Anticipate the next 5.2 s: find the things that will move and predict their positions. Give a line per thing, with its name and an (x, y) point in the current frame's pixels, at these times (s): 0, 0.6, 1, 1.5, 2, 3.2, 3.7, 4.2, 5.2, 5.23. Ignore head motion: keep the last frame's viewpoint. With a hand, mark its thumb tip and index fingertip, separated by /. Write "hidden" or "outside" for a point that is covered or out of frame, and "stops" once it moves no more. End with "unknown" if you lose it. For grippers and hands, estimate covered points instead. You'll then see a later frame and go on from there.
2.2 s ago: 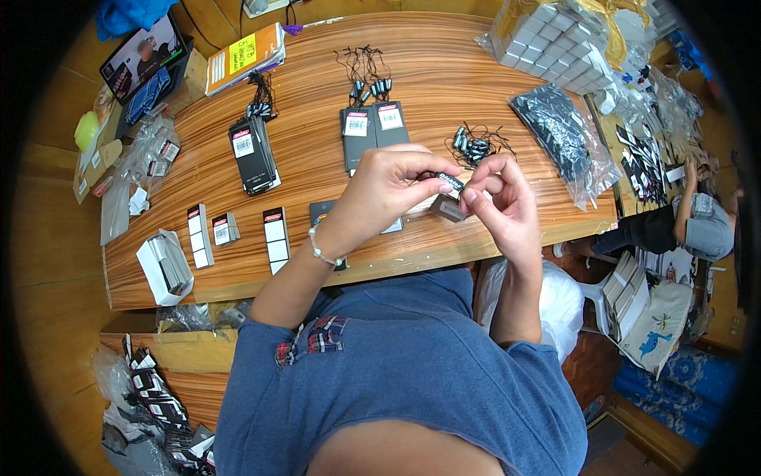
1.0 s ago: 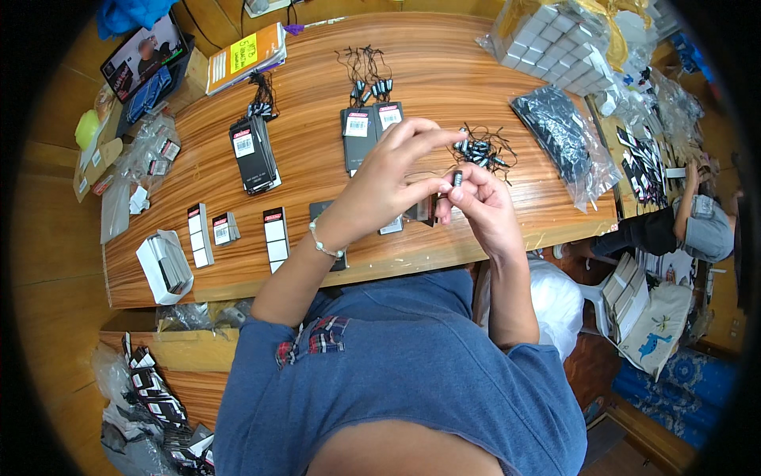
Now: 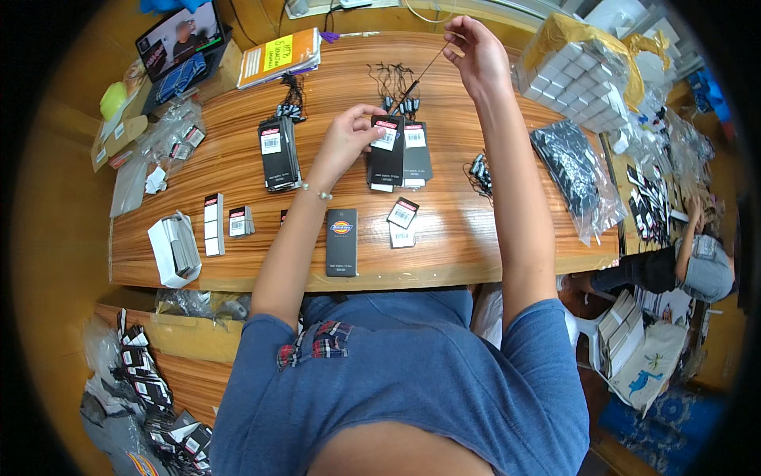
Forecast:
black Dickies hang tag: (341, 242) (341, 242) (341, 242) (341, 241) (335, 239) (394, 247) (414, 241) (443, 245) (444, 233) (443, 228)
small barcode tag: (403, 213) (403, 213) (403, 213) (402, 214) (405, 215) (392, 233) (418, 231) (449, 238) (451, 216) (449, 211)
black cord with plastic seal: hidden hidden hidden hidden hidden (491, 176) (517, 162) (514, 178) (471, 196) (472, 192)
left hand: (387, 130)/(387, 116) (375, 149)/(364, 116) (342, 231)/(336, 201) (337, 245)/(331, 204) (331, 228)/(328, 208) (386, 237)/(386, 212) (411, 232)/(419, 212) (441, 236)/(455, 225) (444, 215)/(455, 197) (443, 212)/(453, 193)
right hand: (469, 22)/(456, 25) (393, 47)/(388, 55) (395, 60)/(396, 65) (415, 196)/(422, 186) (412, 218)/(415, 210) (495, 181)/(501, 180) (537, 159)/(539, 160) (535, 168)/(535, 167) (561, 173)/(547, 159) (565, 172)/(551, 157)

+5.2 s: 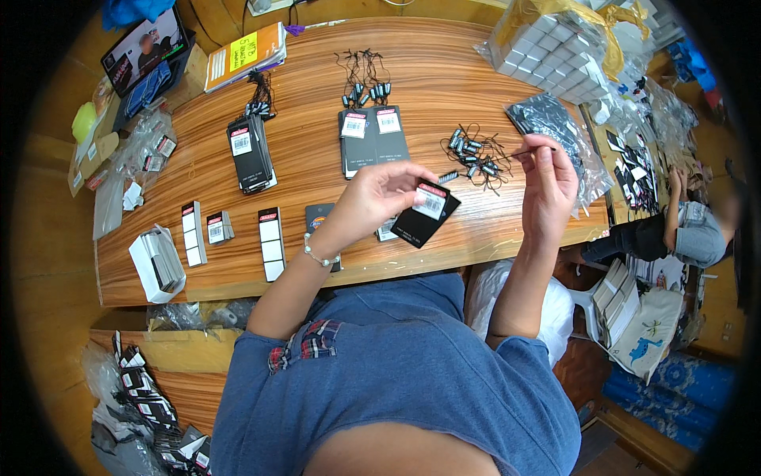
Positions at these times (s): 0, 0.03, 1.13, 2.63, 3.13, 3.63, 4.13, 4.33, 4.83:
black Dickies hang tag: (424, 217) (423, 212) (416, 173) (415, 149) (478, 210) (440, 204) (419, 203) (431, 205) (439, 193)
small barcode tag: (430, 199) (427, 194) (418, 164) hidden hidden hidden hidden hidden hidden
black cord with plastic seal: (449, 176) (450, 171) hidden hidden (462, 197) (463, 199) hidden hidden hidden
long white label tag with black and red top: (271, 245) (271, 245) (271, 245) (271, 245) (271, 245) (269, 247) (400, 184) (420, 182) (422, 184)
left hand: (423, 198)/(432, 179) (421, 195)/(431, 175) (414, 169)/(418, 145) (424, 192)/(435, 189) (291, 223)/(288, 203) (268, 232)/(257, 207) (408, 174)/(403, 156) (422, 182)/(424, 163) (424, 184)/(429, 169)
right hand: (541, 144)/(525, 131) (546, 143)/(529, 129) (435, 171)/(441, 175) (467, 155)/(463, 151) (527, 160)/(526, 147) (490, 164)/(494, 149) (431, 177)/(438, 169) (444, 177)/(457, 165) (447, 176)/(455, 158)

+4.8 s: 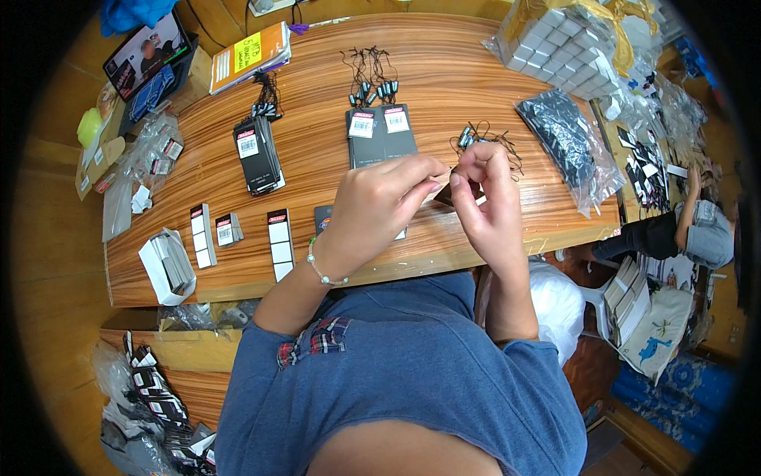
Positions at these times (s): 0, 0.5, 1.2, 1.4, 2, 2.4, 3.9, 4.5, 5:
black Dickies hang tag: (449, 195) (431, 213) (451, 213) (448, 210) (432, 183) (403, 213) (399, 187) (392, 162) (417, 201)
small barcode tag: hidden hidden hidden hidden hidden hidden (408, 181) (400, 156) (416, 192)
black cord with plastic seal: hidden hidden hidden hidden hidden (420, 180) (410, 155) (390, 140) (417, 157)
long white label tag with black and red top: (432, 188) (386, 134) (417, 164) (426, 173) (450, 200) (445, 200) (404, 209) (442, 173) hidden
left hand: (434, 186)/(439, 171) (433, 181)/(447, 172) (432, 179)/(433, 169) (455, 200)/(440, 168) (447, 188)/(441, 160) (421, 171)/(416, 164) (407, 161)/(408, 144) (380, 144)/(381, 128) (410, 159)/(414, 148)
right hand: (457, 178)/(465, 159) (466, 160)/(457, 158) (519, 138)/(510, 131) (502, 138)/(494, 136) (506, 138)/(496, 136) (532, 136)/(522, 132) (438, 170)/(443, 150) (496, 137)/(506, 126) (442, 166)/(454, 147)

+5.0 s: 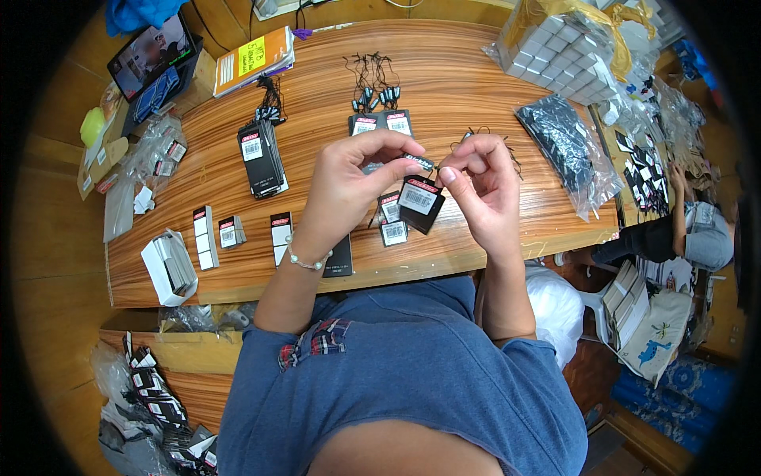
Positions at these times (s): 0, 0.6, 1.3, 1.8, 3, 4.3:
black Dickies hang tag: (420, 205) (422, 209) (415, 217) (417, 209) (374, 156) (367, 146)
small barcode tag: (419, 195) (416, 203) (417, 216) (419, 188) (370, 137) (364, 129)
black cord with plastic seal: (420, 162) (429, 178) (443, 183) (464, 145) (375, 103) hidden
left hand: (414, 164)/(417, 153) (423, 174)/(425, 164) (438, 193)/(440, 160) (425, 190)/(434, 165) (383, 142)/(368, 111) (329, 245)/(320, 207)
right hand: (444, 170)/(456, 152) (440, 182)/(453, 164) (440, 193)/(435, 185) (505, 109)/(489, 118) (384, 29)/(382, 39) (389, 206)/(406, 191)

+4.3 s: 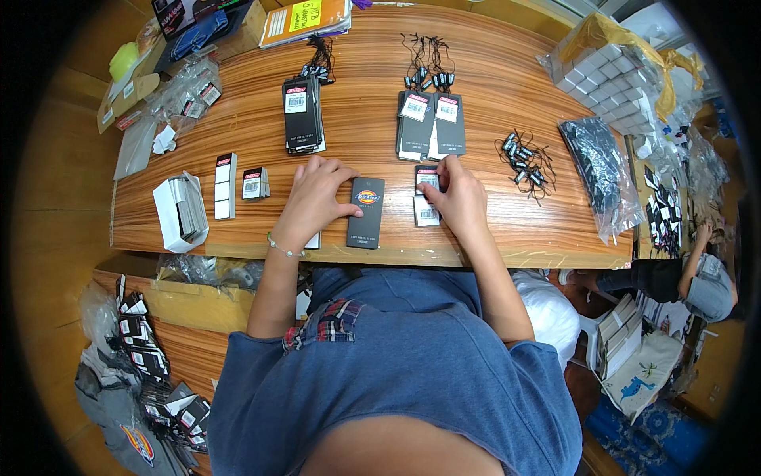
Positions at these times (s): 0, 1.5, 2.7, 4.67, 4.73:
black Dickies hang tag: (365, 213) (430, 208) (483, 235) (488, 175) (488, 175)
small barcode tag: (427, 180) (424, 191) (488, 230) hidden hidden
black cord with plastic seal: hidden (521, 179) (510, 193) (485, 193) (485, 193)
left hand: (357, 216)/(354, 175) (419, 196)/(419, 167) (487, 226)/(492, 220) (476, 177)/(488, 167) (477, 178)/(490, 167)
right hand: (425, 188)/(444, 177) (529, 180)/(530, 173) (569, 160)/(568, 151) (499, 172)/(514, 164) (499, 172)/(513, 162)

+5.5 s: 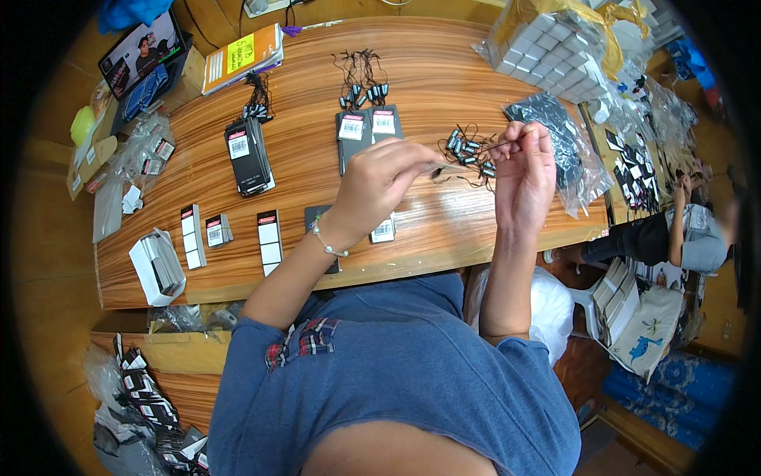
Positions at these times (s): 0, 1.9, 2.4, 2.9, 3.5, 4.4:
black Dickies hang tag: (445, 171) (406, 199) (401, 191) (420, 220) (352, 140) (356, 143)
small barcode tag: hidden hidden hidden (420, 201) (350, 122) (355, 125)
black cord with plastic seal: (436, 173) (426, 179) (422, 170) (461, 148) (364, 95) (369, 98)
left hand: (425, 167)/(433, 159) (416, 176)/(423, 167) (411, 169)/(418, 153) (418, 191)/(424, 173) (349, 117)/(352, 105) (316, 224)/(307, 194)
right hand: (533, 133)/(525, 131) (431, 175)/(436, 163) (430, 174)/(422, 167) (467, 137)/(455, 138) (391, 11)/(377, 20) (364, 40)/(369, 45)

